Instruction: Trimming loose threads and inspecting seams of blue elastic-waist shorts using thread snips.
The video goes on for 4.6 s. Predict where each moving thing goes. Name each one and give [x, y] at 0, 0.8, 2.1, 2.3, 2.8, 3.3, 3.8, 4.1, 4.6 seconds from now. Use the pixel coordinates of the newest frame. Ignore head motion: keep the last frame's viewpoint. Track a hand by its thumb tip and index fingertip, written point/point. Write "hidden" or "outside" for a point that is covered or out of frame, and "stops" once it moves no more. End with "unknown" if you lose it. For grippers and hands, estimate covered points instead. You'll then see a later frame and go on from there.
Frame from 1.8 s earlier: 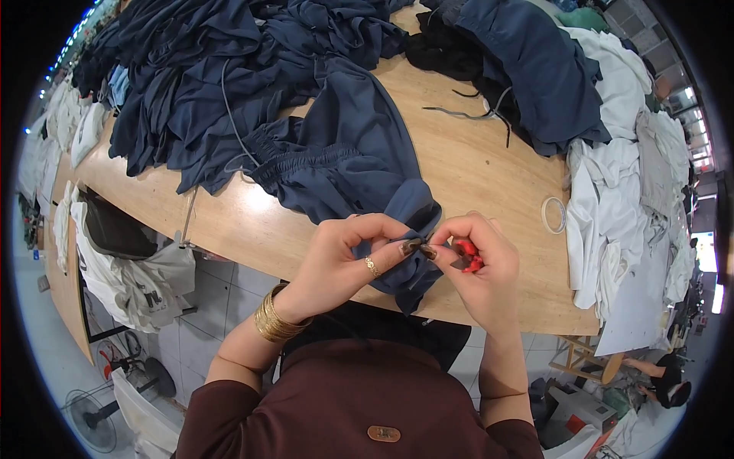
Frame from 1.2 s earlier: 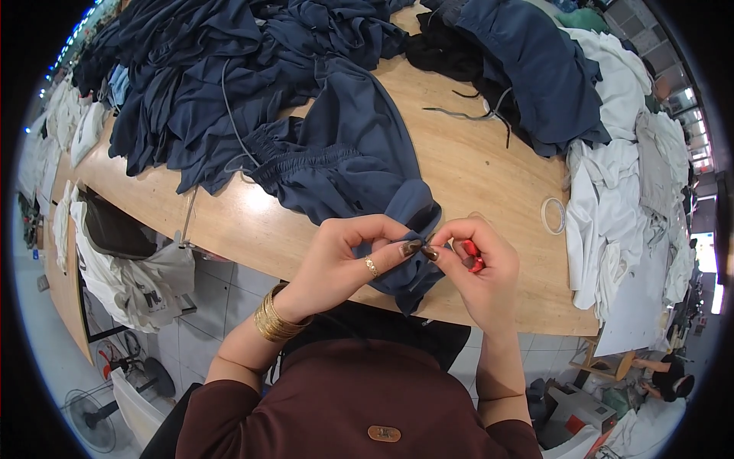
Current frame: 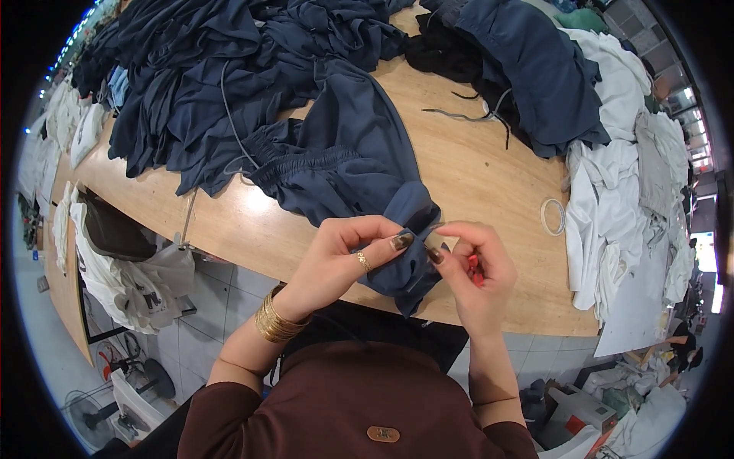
blue elastic-waist shorts: [349, 162] [350, 163] [375, 175] [390, 178] [425, 183] [422, 183] [414, 184] [425, 180] [447, 197]
red thread snips: [474, 266] [452, 255] [524, 278] [516, 285] [599, 283] [461, 230] [399, 203] [400, 201] [434, 218]
left hand: [397, 241]/[406, 244] [401, 237]/[408, 242] [341, 188]/[358, 168] [339, 202]/[353, 181] [321, 212]/[321, 203] [339, 225]/[338, 213] [368, 272]/[371, 252] [354, 248]/[351, 242] [356, 261]/[370, 230]
right hand: [432, 252]/[443, 228] [424, 262]/[453, 238] [495, 236]/[509, 235] [484, 245]/[499, 242] [587, 275]/[595, 266] [447, 224]/[450, 214] [390, 207]/[417, 168] [393, 213]/[417, 165] [421, 218]/[444, 198]

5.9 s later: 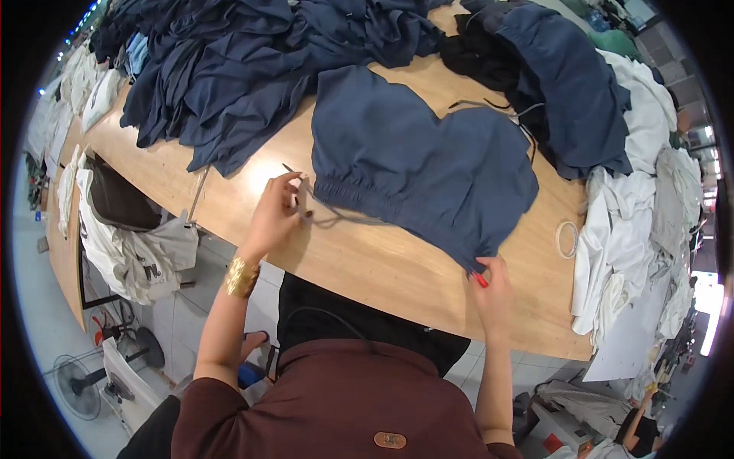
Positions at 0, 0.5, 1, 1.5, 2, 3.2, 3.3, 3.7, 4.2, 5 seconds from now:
blue elastic-waist shorts: [422, 163] [407, 163] [410, 167] [412, 170] [416, 171] [416, 178] [419, 180] [421, 187] stops
red thread snips: [479, 278] [389, 223] [491, 232] [486, 223] [459, 223] [462, 251] [464, 245] [462, 254] [465, 258] [459, 253]
left hand: [294, 203]/[293, 170] [326, 206]/[328, 192] [196, 177]/[204, 182] [348, 234]/[365, 207] [357, 242]/[370, 227] [406, 219]/[405, 239] [413, 220]/[408, 242] [420, 225]/[412, 248] [419, 229]/[410, 252] [424, 222]/[427, 240]
right hand: [482, 272]/[488, 256] [382, 224]/[376, 212] [480, 224]/[479, 218] [481, 225]/[477, 213] [443, 215]/[443, 200] [440, 251]/[453, 230] [442, 248]/[464, 227] [447, 252]/[463, 243] [449, 257]/[465, 246] [445, 248]/[460, 243]

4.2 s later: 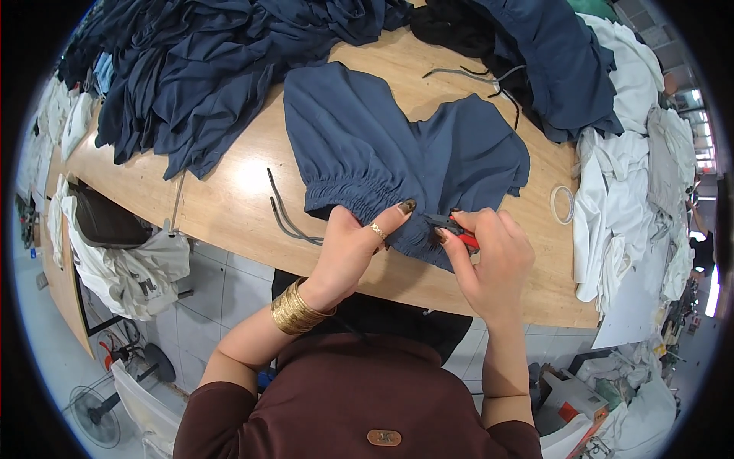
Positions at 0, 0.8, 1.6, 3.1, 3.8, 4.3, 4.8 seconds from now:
blue elastic-waist shorts: [401, 163] [404, 160] [406, 164] [400, 163] [416, 195] [412, 187] [417, 189]
red thread snips: [459, 234] [452, 229] [464, 220] [433, 256] [534, 201] [516, 201] [461, 253]
left hand: [404, 207]/[397, 233] [409, 199]/[414, 218] [400, 203]/[405, 213] [380, 184]/[396, 182] [385, 178]/[380, 189] [421, 207]/[426, 215] [412, 208]/[417, 220]
right hand: [441, 235]/[458, 222] [436, 225]/[452, 219] [446, 218]/[464, 209] [415, 235]/[435, 194] [499, 184]/[490, 195] [502, 185]/[521, 167] [444, 249]/[466, 260]

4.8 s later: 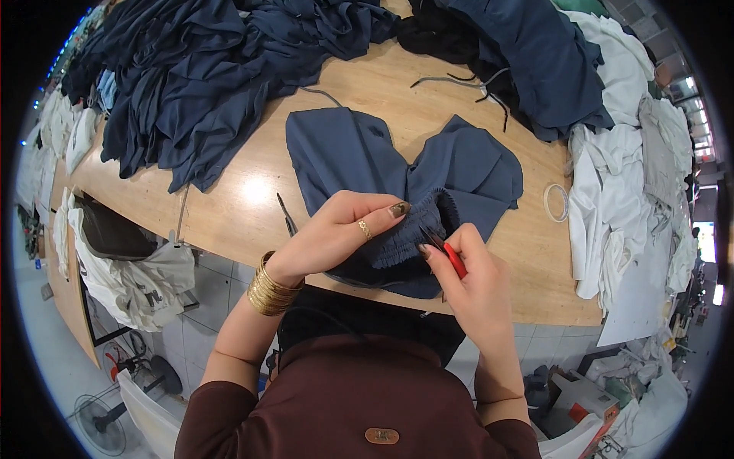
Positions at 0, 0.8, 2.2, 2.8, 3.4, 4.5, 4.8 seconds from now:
red thread snips: [447, 252] [452, 250] [457, 263] [460, 270] [472, 268] [455, 236] [464, 230]
left hand: [397, 210]/[403, 223] [401, 217]/[401, 229] [404, 228]/[413, 230] [401, 228]/[414, 230] [395, 229]/[407, 233] [388, 228]/[407, 228] [389, 226]/[403, 228]
right hand: [430, 248]/[452, 258] [430, 248]/[453, 250] [445, 252]/[438, 221] [445, 248]/[443, 227] [441, 243]/[439, 223] [429, 239]/[452, 227] [433, 230]/[453, 214]

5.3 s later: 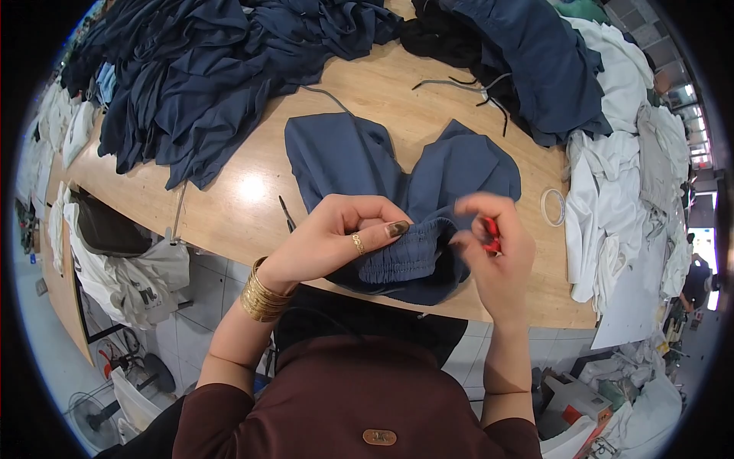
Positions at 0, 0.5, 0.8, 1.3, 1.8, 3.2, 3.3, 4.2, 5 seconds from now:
red thread snips: [490, 235] [460, 246] [457, 248] [474, 237] [461, 248] [474, 245] [468, 247] [462, 244] [460, 248]
left hand: [395, 232]/[409, 234] [397, 234]/[412, 234] [399, 237]/[414, 236] [396, 236]/[412, 235] [399, 237]/[413, 238] [400, 235]/[415, 236] [399, 236]/[415, 238] [405, 238]/[415, 240] [412, 237]/[418, 243]
right hand: [444, 235]/[465, 212] [441, 252]/[462, 233] [438, 254]/[457, 235] [447, 239]/[465, 220] [441, 240]/[445, 219] [448, 253]/[471, 230] [447, 253]/[468, 233] [445, 252]/[465, 234] [445, 256]/[462, 239]

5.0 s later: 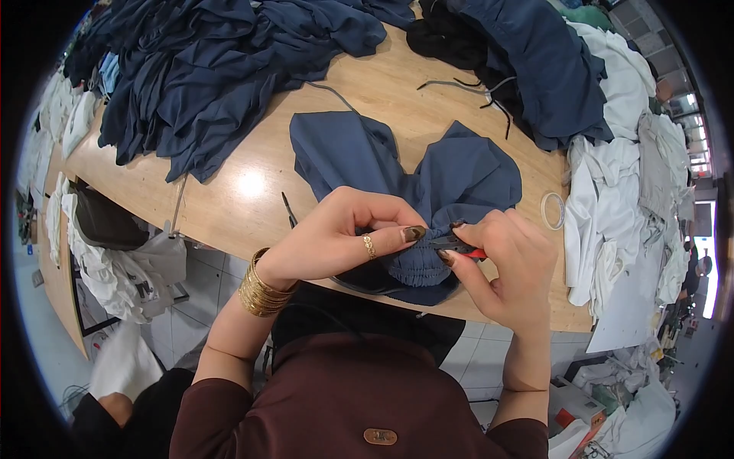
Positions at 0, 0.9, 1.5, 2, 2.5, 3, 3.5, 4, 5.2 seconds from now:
red thread snips: [463, 247] [461, 247] [482, 237] [518, 226] [484, 231] [456, 254] [455, 254] [456, 252] [459, 235]
left hand: [417, 235]/[423, 241] [408, 236]/[420, 241] [407, 235]/[418, 237] [407, 235]/[418, 234] [404, 240]/[407, 238] [405, 238]/[409, 237] [407, 239]/[409, 236] [407, 235]/[411, 234] [400, 217]/[411, 215]
right hand: [448, 255]/[465, 238] [449, 254]/[467, 239] [449, 247]/[470, 222] [475, 211]/[485, 185] [450, 236]/[475, 204] [439, 253]/[458, 238] [442, 254]/[457, 236] [442, 252]/[458, 238] [435, 230]/[452, 218]

